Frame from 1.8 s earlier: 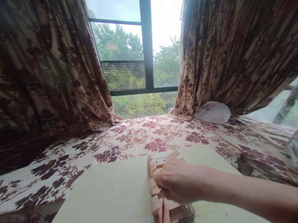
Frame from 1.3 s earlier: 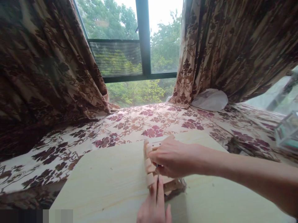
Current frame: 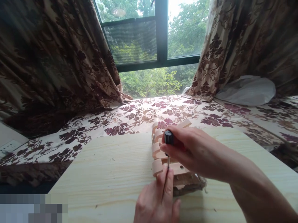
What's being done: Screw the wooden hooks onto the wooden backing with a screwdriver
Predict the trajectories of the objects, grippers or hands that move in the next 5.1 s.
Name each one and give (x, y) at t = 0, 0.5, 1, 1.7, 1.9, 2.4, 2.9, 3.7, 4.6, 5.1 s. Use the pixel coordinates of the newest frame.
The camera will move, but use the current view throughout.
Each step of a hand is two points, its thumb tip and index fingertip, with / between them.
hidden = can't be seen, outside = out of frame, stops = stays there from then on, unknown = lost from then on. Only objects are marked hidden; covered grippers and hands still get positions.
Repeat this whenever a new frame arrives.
left hand: (173, 195)/(170, 172) (170, 193)/(171, 172) (165, 192)/(170, 173) (167, 193)/(170, 172) (169, 195)/(172, 172) (169, 196)/(172, 172) (167, 194)/(171, 172) (166, 191)/(171, 172) (164, 195)/(171, 173) (165, 194)/(171, 173)
right hand: (163, 148)/(173, 148) (164, 147)/(179, 148) (162, 147)/(178, 148) (157, 144)/(166, 146) (156, 140)/(168, 142) (157, 145)/(173, 148) (158, 148)/(173, 150) (161, 150)/(168, 150) (159, 151)/(170, 152) (160, 148)/(172, 149)

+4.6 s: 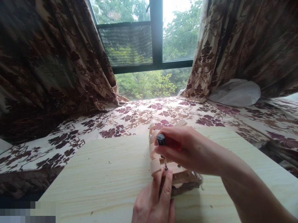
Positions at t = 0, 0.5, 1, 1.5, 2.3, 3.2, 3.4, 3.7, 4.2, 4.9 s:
red and black screwdriver: (162, 146) (165, 144) (165, 142) (166, 140) (164, 146) (164, 146) (167, 143) (165, 145) (165, 145) (167, 143)
right hand: (157, 151)/(168, 152) (158, 148)/(170, 148) (157, 143)/(169, 146) (159, 142)/(174, 145) (159, 151)/(162, 153) (159, 151)/(161, 151) (159, 143)/(169, 147) (159, 151)/(159, 148) (160, 150)/(157, 147) (160, 141)/(164, 142)

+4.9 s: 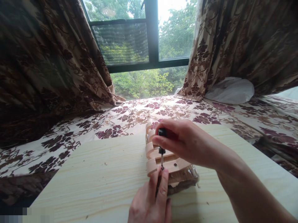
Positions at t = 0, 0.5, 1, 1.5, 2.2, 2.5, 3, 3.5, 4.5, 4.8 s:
red and black screwdriver: (162, 143) (162, 144) (163, 144) (162, 144) (162, 146) (162, 147) (162, 147) (161, 148) (159, 164) (160, 156)
right hand: (154, 142)/(159, 142) (155, 139)/(157, 140) (156, 140)/(158, 141) (157, 146)/(154, 144) (155, 144)/(156, 147) (154, 152)/(153, 155) (156, 152)/(155, 156) (161, 153)/(162, 157) (149, 154)/(159, 152) (149, 143)/(161, 146)

